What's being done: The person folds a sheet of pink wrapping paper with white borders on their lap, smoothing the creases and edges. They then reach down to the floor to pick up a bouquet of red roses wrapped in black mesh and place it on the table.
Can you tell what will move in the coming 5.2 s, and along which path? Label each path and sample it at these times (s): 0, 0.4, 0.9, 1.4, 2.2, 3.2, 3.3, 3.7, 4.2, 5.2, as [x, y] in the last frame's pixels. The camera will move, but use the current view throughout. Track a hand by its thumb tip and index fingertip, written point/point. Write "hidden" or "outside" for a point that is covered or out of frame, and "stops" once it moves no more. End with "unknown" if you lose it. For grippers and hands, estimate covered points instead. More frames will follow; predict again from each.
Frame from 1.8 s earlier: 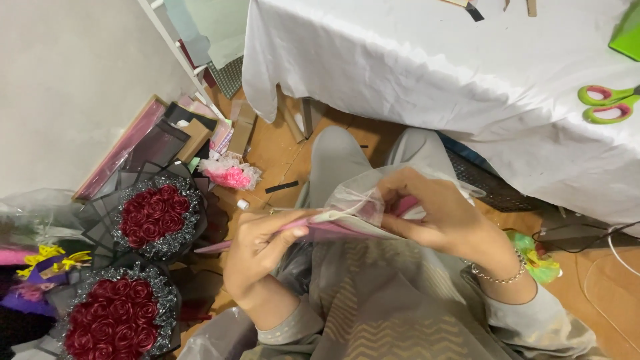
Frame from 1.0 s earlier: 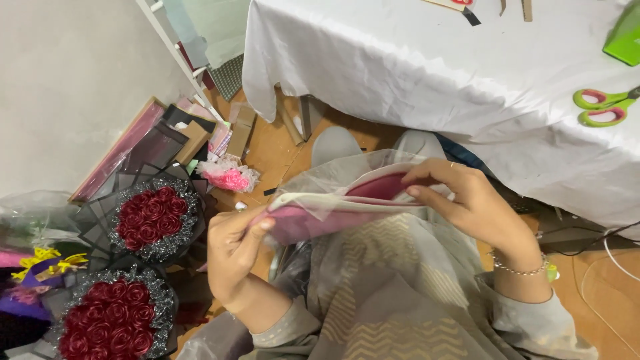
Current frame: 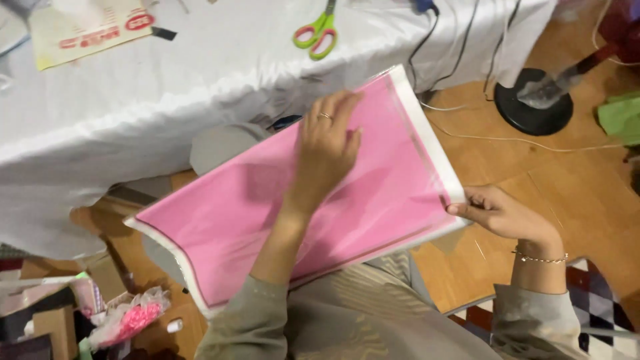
pack of pink wrapping paper in clear plastic sleeve: [290, 190] [292, 198] [282, 199] [282, 204] [275, 210] [262, 221] [262, 220] [255, 223] [265, 208] [264, 206]
left hand: [355, 133]/[360, 106] [416, 227]/[406, 198] [399, 254]/[410, 213] [404, 258]/[389, 208] [397, 263]/[388, 211] [390, 261]/[383, 209] [390, 257]/[380, 205] [396, 247]/[386, 203] [378, 221]/[376, 205] [390, 216]/[384, 197]
right hand: [444, 211]/[466, 219] [426, 222]/[409, 198] [432, 239]/[397, 207] [415, 233]/[382, 207] [402, 238]/[379, 210] [374, 235]/[379, 234] [372, 231]/[377, 232] [368, 214]/[366, 212] [384, 205]/[379, 204] [401, 178]/[395, 173]

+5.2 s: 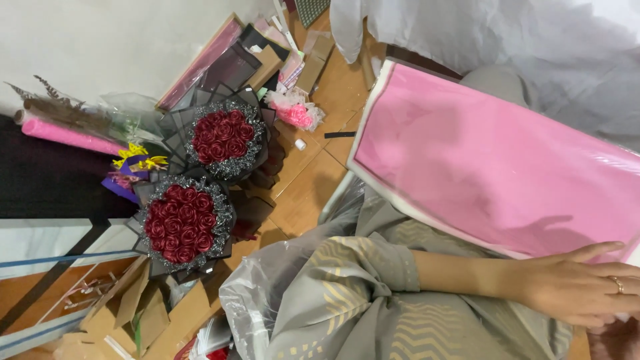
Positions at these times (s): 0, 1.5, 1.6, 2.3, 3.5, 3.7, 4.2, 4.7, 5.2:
pack of pink wrapping paper in clear plastic sleeve: [485, 165] [486, 169] [489, 170] [493, 169] [519, 181] [542, 189] [497, 210] [514, 187] [500, 175]
left hand: [612, 319]/outside [616, 300]/[631, 281] outside/[627, 277] [602, 296]/[601, 288] [633, 327]/[632, 322] outside outside/[604, 188] outside/[623, 122] outside/[634, 114]
right hand: [628, 304]/[631, 295] [633, 292]/[627, 288] [638, 301]/[628, 292] [591, 304]/[582, 289] [620, 322]/[619, 320] [609, 327]/[606, 320] [584, 335]/[590, 349] [579, 323]/[587, 326] [579, 294]/[558, 281]

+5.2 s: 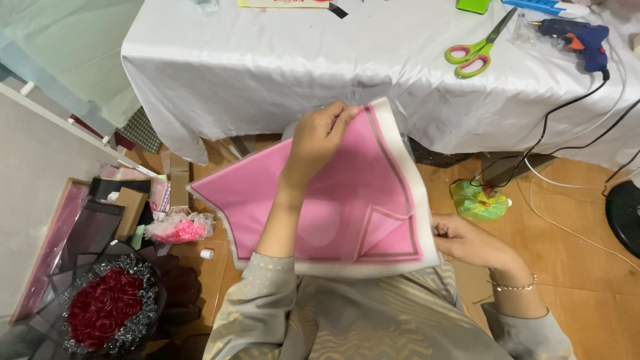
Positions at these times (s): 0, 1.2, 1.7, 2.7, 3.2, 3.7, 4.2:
pack of pink wrapping paper in clear plastic sleeve: [318, 200] [311, 200] [312, 204] [315, 207] [314, 209] [317, 209] [304, 199]
left hand: [356, 110]/[352, 126] [350, 203]/[347, 197] [401, 235]/[422, 220] [417, 227]/[417, 231] [374, 162]/[371, 142] [350, 145]/[348, 147] [286, 134]/[292, 138]
right hand: [417, 242]/[404, 242] [416, 226]/[404, 231] [415, 236]/[398, 247] [425, 246]/[405, 269] [419, 240]/[406, 218] [421, 236]/[416, 211] [387, 208]/[390, 177]

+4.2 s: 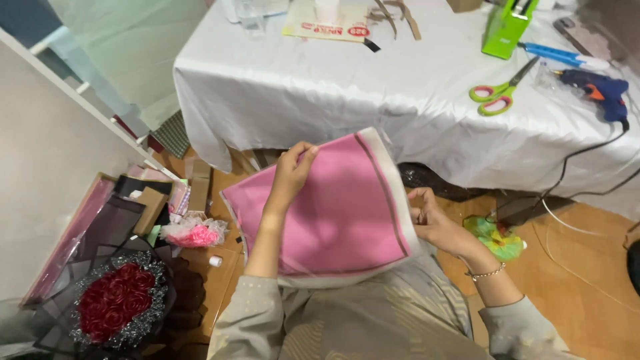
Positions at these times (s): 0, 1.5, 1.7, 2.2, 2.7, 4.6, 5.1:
pack of pink wrapping paper in clear plastic sleeve: [325, 212] [140, 277] [154, 279] [255, 244] [283, 232] [361, 232] [361, 232]
folded pink wrapping sheet with white border: hidden [288, 136] [345, 134] [430, 153] [433, 166] hidden [421, 29]
left hand: [316, 150]/[321, 154] [175, 198]/[193, 190] [197, 190]/[214, 186] [256, 174]/[267, 174] [282, 174]/[291, 175] [367, 133]/[381, 128] [359, 122]/[357, 92]
right hand: [402, 229]/[407, 200] [305, 123]/[296, 138] [353, 97]/[345, 110] [457, 39]/[456, 36] [443, 147]/[420, 119] unknown

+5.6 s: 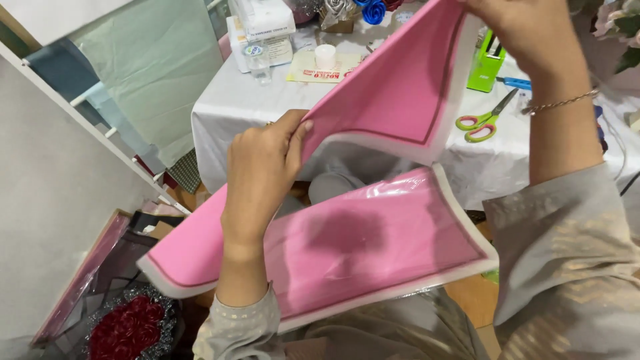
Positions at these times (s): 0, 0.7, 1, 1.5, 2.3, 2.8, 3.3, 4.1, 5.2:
folded pink wrapping sheet with white border: [335, 115] [343, 107] [353, 127] [376, 143] [382, 150] [387, 152] [393, 155] [393, 151] [387, 151]
left hand: [305, 124]/[307, 125] [280, 30]/[292, 37] [286, 89]/[293, 98] [324, 212]/[315, 200] [387, 258]/[396, 217] [366, 251]/[348, 214] [369, 252]/[351, 212] [353, 238]/[337, 202] [348, 235]/[337, 202]

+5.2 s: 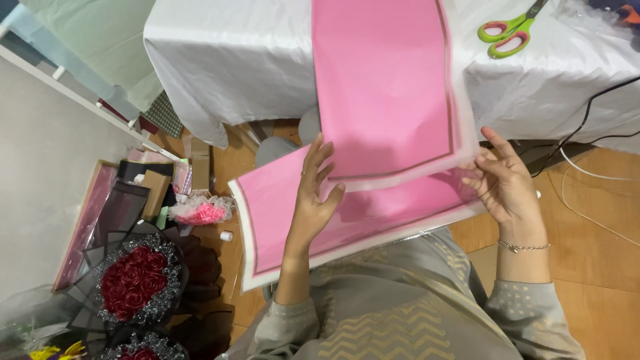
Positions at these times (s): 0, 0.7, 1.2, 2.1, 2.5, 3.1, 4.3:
folded pink wrapping sheet with white border: [388, 70] [384, 75] [384, 74] [383, 73] [383, 71] [382, 69] [370, 62]
left hand: [341, 181]/[326, 142] [342, 193]/[336, 158] [354, 194]/[345, 155] [359, 190]/[349, 150] [357, 170]/[354, 136] [368, 159]/[360, 123] [309, 150]/[314, 130]
right hand: [477, 159]/[481, 131] [441, 169]/[436, 147] [373, 222]/[359, 201] [372, 221]/[363, 185] [388, 196]/[380, 177] [377, 192]/[373, 157] [412, 186]/[410, 194]

